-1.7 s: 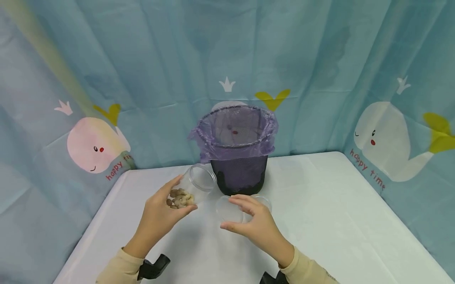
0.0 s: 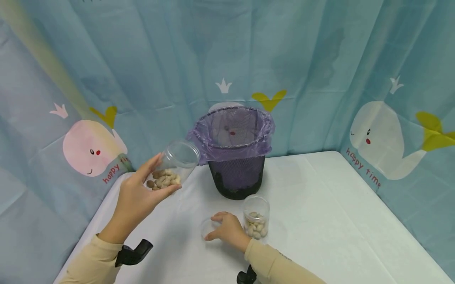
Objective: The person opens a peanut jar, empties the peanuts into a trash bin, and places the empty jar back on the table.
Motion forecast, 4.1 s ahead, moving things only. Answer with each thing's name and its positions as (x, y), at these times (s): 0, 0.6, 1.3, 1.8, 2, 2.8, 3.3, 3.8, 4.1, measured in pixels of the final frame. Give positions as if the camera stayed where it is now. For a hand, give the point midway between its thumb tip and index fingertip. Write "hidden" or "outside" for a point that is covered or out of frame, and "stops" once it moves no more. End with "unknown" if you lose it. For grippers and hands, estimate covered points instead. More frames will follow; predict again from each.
clear plastic jar: (174, 166) (175, 165) (180, 164) (180, 163) (176, 163) (177, 146) (176, 134) (186, 124) (194, 118)
left hand: (164, 173) (164, 171) (169, 169) (170, 168) (167, 167) (166, 151) (167, 139) (174, 129) (184, 120)
right hand: (202, 231) (205, 233) (206, 235) (199, 229) (201, 219) (247, 149) (265, 124) (269, 112) (265, 110)

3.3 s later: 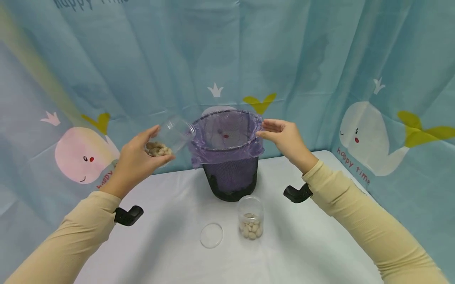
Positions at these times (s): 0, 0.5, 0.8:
clear plastic jar: (169, 138) (179, 128) (187, 122)
left hand: (160, 142) (168, 132) (177, 124)
right hand: (256, 126) (259, 114) (256, 112)

